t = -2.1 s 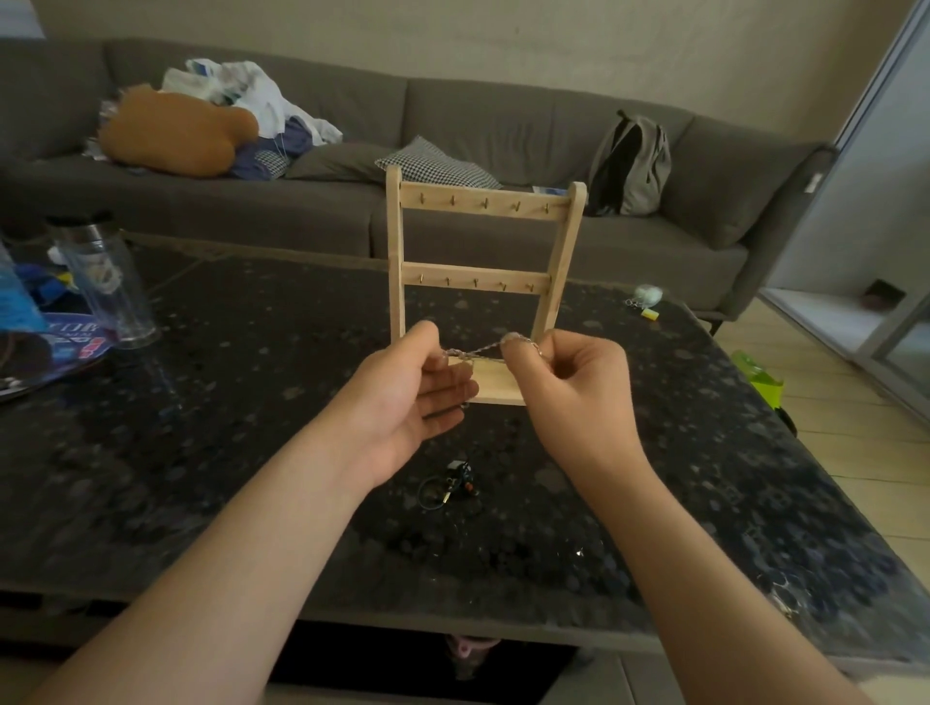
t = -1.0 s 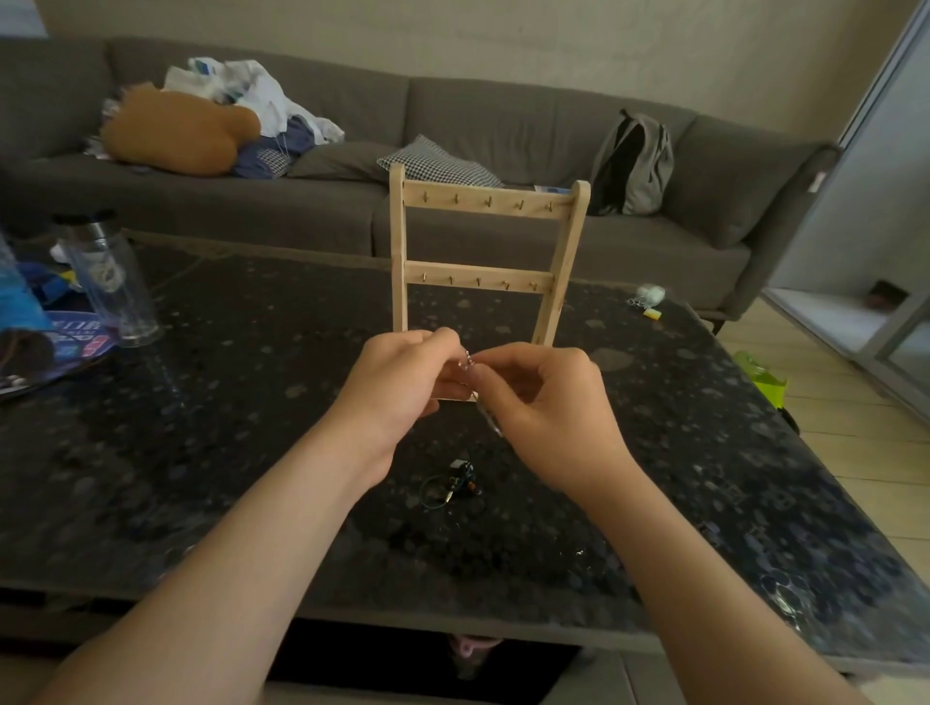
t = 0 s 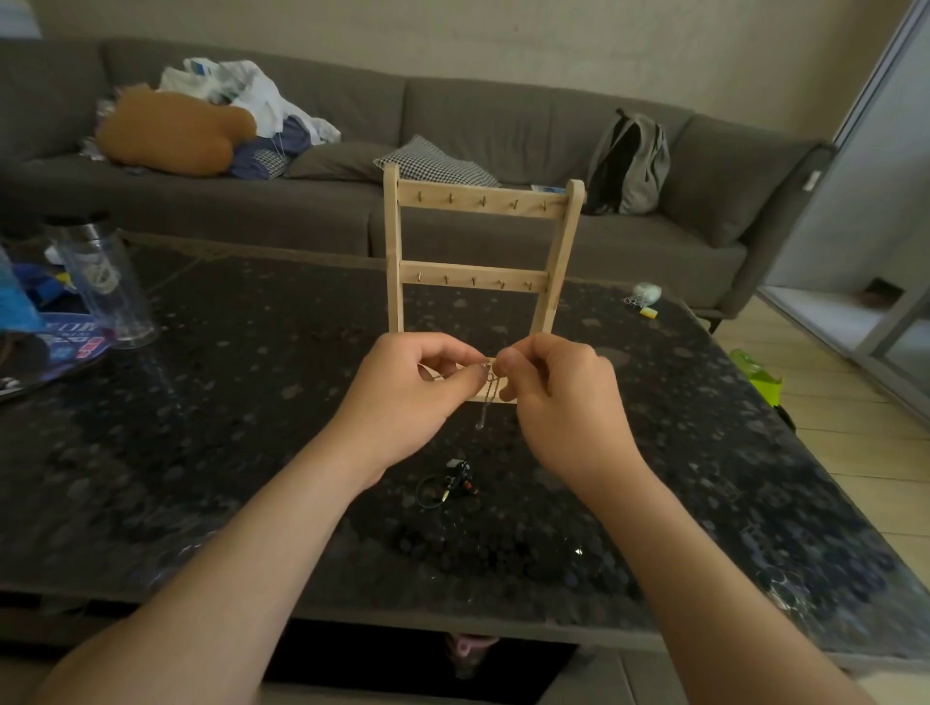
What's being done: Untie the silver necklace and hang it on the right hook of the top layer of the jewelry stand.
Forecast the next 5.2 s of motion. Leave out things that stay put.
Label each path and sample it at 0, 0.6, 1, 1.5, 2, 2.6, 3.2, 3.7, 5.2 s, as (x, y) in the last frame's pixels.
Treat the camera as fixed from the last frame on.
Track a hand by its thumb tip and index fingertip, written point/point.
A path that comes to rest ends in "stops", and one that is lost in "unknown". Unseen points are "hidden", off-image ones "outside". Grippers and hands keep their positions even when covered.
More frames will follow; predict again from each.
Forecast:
thin silver chain necklace: (488, 387) (474, 378) (481, 355) (491, 346) (487, 354) (510, 445) (511, 388) (518, 307) (533, 285)
left hand: (485, 364)/(491, 357) (471, 354)/(464, 363) (471, 319)/(472, 347) (453, 340)/(459, 361) (439, 353)/(461, 385) (487, 365)/(520, 346) (509, 256)/(518, 267) (515, 186)/(520, 188) (510, 350)/(516, 339)
right hand: (510, 349)/(499, 364) (490, 344)/(486, 389) (491, 365)/(489, 388) (550, 333)/(540, 340) (545, 335)/(515, 331) (502, 357)/(485, 363) (536, 268)/(536, 277) (561, 196)/(561, 204) (579, 337)/(569, 335)

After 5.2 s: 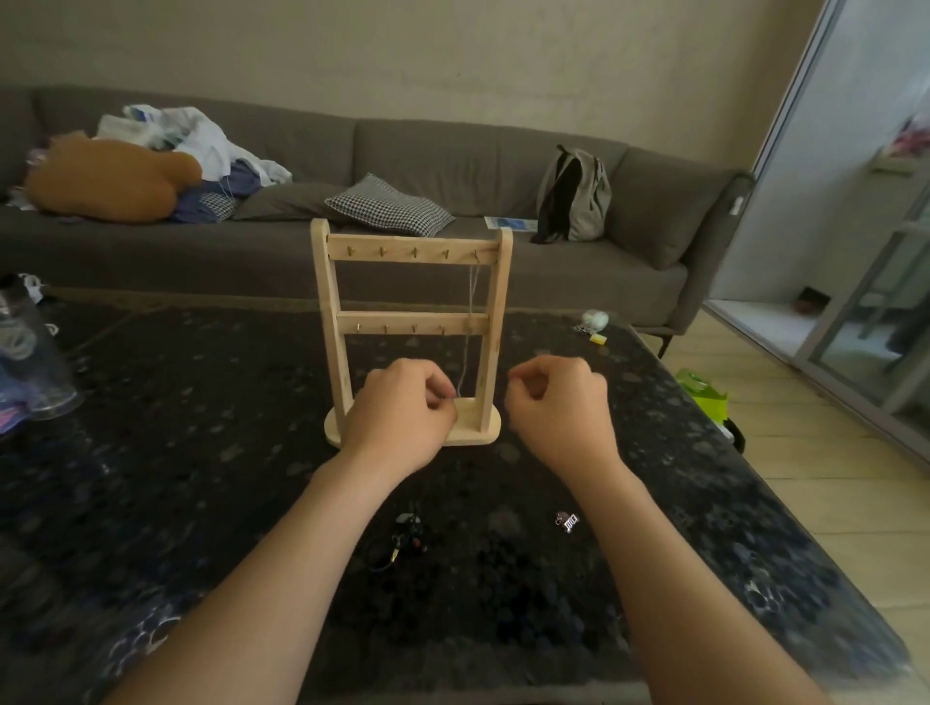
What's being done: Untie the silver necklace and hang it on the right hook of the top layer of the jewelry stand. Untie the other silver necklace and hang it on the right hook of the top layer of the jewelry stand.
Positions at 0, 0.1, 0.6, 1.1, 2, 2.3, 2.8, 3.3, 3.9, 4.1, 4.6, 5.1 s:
silver necklace with pendant: (567, 520) (567, 520) hidden hidden (475, 430) (474, 425) (465, 437) (455, 437) (462, 443) stops
left hand: (452, 397)/(457, 385) (469, 430)/(476, 417) (505, 531)/(517, 520) (493, 523)/(505, 515) (463, 423)/(475, 425) (464, 415)/(484, 423) (465, 409)/(470, 422) (444, 436)/(460, 424) (460, 423)/(470, 427) (463, 429)/(469, 425) (453, 428)/(460, 431) (465, 434)/(469, 427)
right hand: (519, 380)/(509, 378) (529, 412)/(520, 422) (558, 524)/(562, 497) (552, 512)/(550, 482) (494, 437)/(483, 430) (485, 432)/(471, 430) (483, 431)/(471, 434) (464, 444)/(457, 422) (471, 428)/(476, 416) (472, 436)/(473, 421) (470, 450)/(481, 428) (473, 445)/(488, 425)

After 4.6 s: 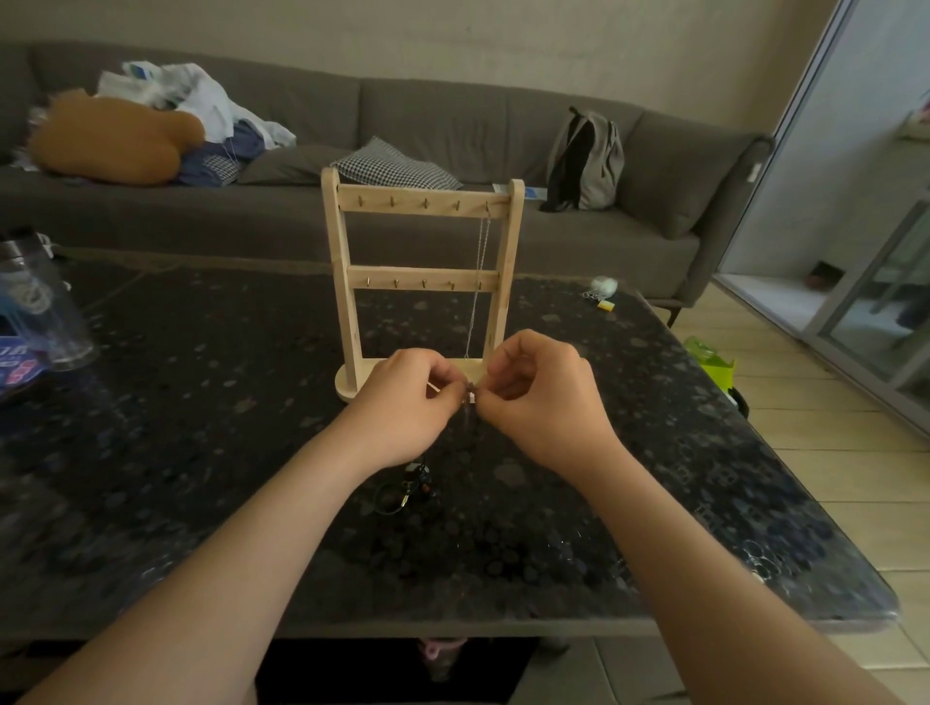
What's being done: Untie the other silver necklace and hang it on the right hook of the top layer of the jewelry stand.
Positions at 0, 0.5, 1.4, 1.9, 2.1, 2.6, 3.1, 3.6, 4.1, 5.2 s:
left hand: (462, 379)/(469, 382) (474, 383)/(478, 377) (464, 372)/(472, 375) (466, 374)/(475, 374) (464, 372)/(475, 378) (447, 354)/(463, 366) (474, 367)/(489, 385) (477, 392)/(486, 382) (441, 370)/(452, 370) (445, 385)/(461, 381)
right hand: (480, 399)/(491, 377) (482, 394)/(498, 374) (495, 373)/(489, 374) (480, 379)/(475, 387) (486, 377)/(477, 391) (482, 373)/(466, 395) (478, 354)/(464, 395) (480, 383)/(469, 398) (489, 392)/(484, 369) (479, 386)/(474, 395)

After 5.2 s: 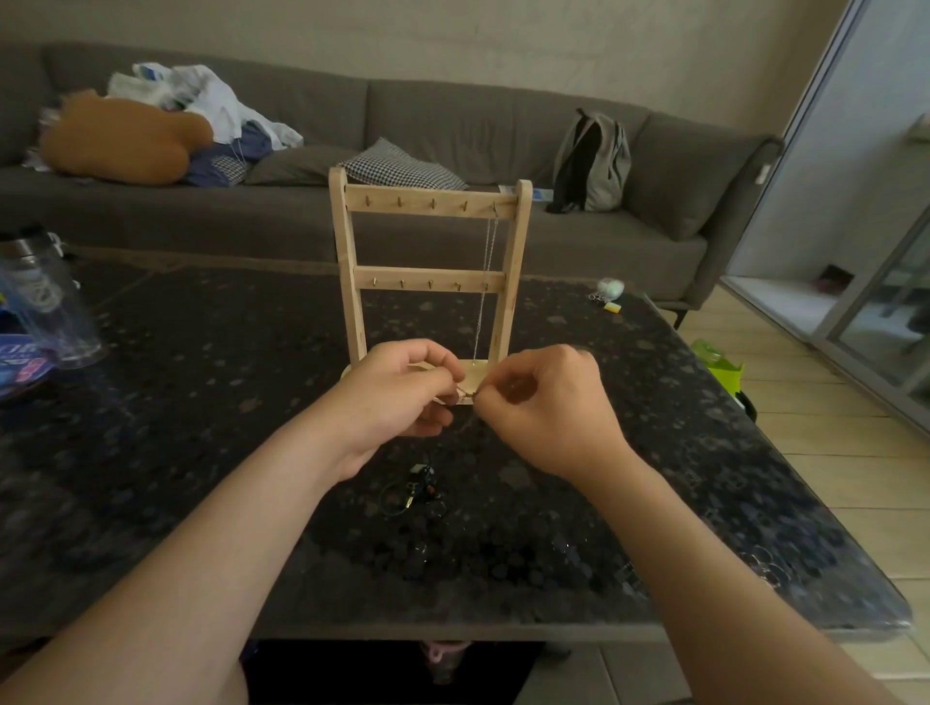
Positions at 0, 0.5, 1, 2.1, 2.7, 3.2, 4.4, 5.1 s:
silver necklace with pendant: (465, 392) (466, 394) (461, 391) (471, 380) (468, 369) (474, 374) (475, 380) (496, 382)
left hand: (451, 386)/(467, 382) (467, 400)/(470, 396) (444, 382)/(478, 381) (464, 363)/(481, 372) (453, 363)/(470, 354) (461, 371)/(476, 366) (460, 377)/(481, 363) (485, 363)/(498, 378)
right hand: (485, 387)/(480, 397) (474, 390)/(481, 394) (486, 371)/(474, 398) (484, 383)/(477, 396) (500, 362)/(499, 370) (507, 359)/(499, 362) (511, 364)/(499, 356) (506, 355)/(509, 331)

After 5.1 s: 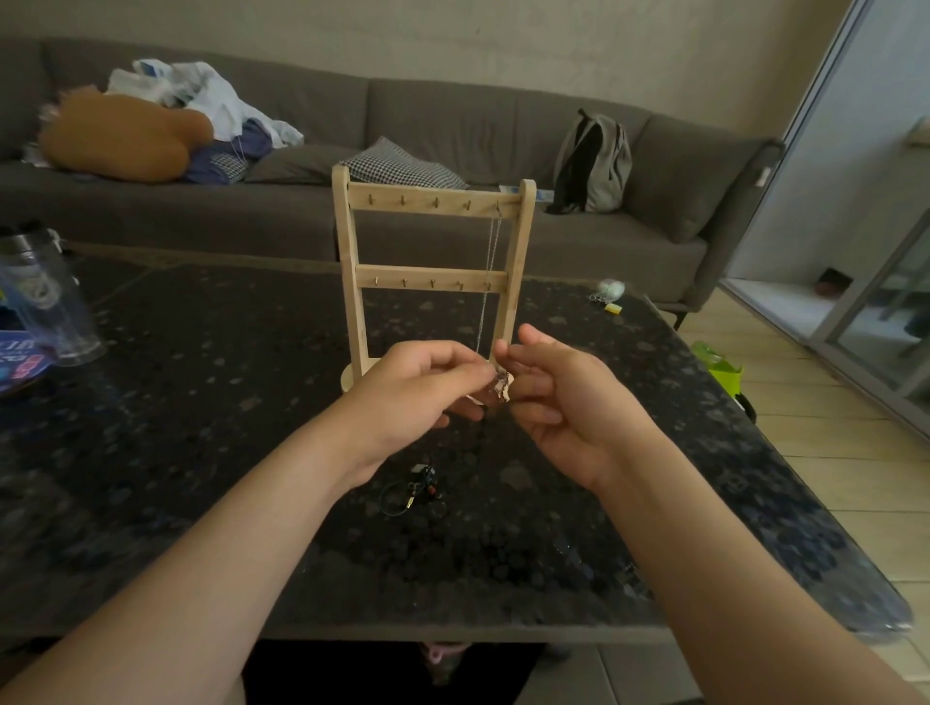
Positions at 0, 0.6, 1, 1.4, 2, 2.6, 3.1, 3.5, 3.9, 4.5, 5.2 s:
silver necklace with pendant: (498, 382) (479, 372) (473, 376) (475, 376) (481, 384) (482, 388) (470, 405) (470, 397) (474, 394) stops
left hand: (488, 363)/(500, 379) (464, 352)/(484, 363) (463, 354)/(481, 372) (458, 355)/(479, 375) (481, 366)/(488, 364) (477, 365)/(485, 359) (466, 369)/(478, 371) (466, 368)/(472, 373) (468, 369)/(479, 361) (465, 373)/(470, 378) (465, 374)/(477, 374)
right hand: (509, 355)/(512, 331) (504, 369)/(491, 360) (488, 359)/(481, 367) (500, 348)/(486, 366) (495, 354)/(474, 367) (499, 357)/(481, 378) (488, 355)/(476, 381) (478, 369)/(468, 376) (482, 359)/(477, 377) (487, 372)/(479, 383) (487, 368)/(475, 389)

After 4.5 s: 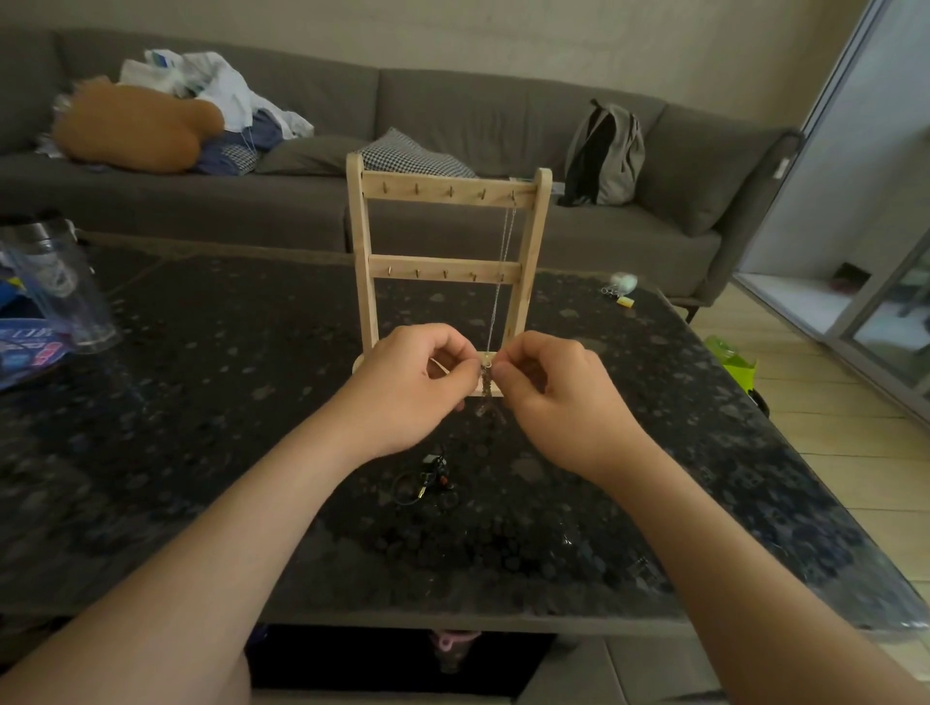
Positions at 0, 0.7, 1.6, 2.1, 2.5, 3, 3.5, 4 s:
silver necklace with pendant: (485, 381) (491, 380) (471, 370) (476, 368) (474, 381) (478, 389) (481, 381) (477, 349)
left hand: (479, 363)/(484, 368) (480, 364)/(492, 364) (466, 333)/(482, 351) (474, 345)/(490, 339) (482, 355)/(489, 356) (470, 372)/(482, 371) (470, 366)/(485, 366) (474, 337)/(482, 338)
right hand: (501, 363)/(493, 373) (502, 358)/(489, 380) (487, 345)/(481, 376) (496, 348)/(484, 362) (496, 357)/(482, 345) (488, 353)/(476, 349) (490, 356)/(490, 333) (490, 331)/(492, 305)

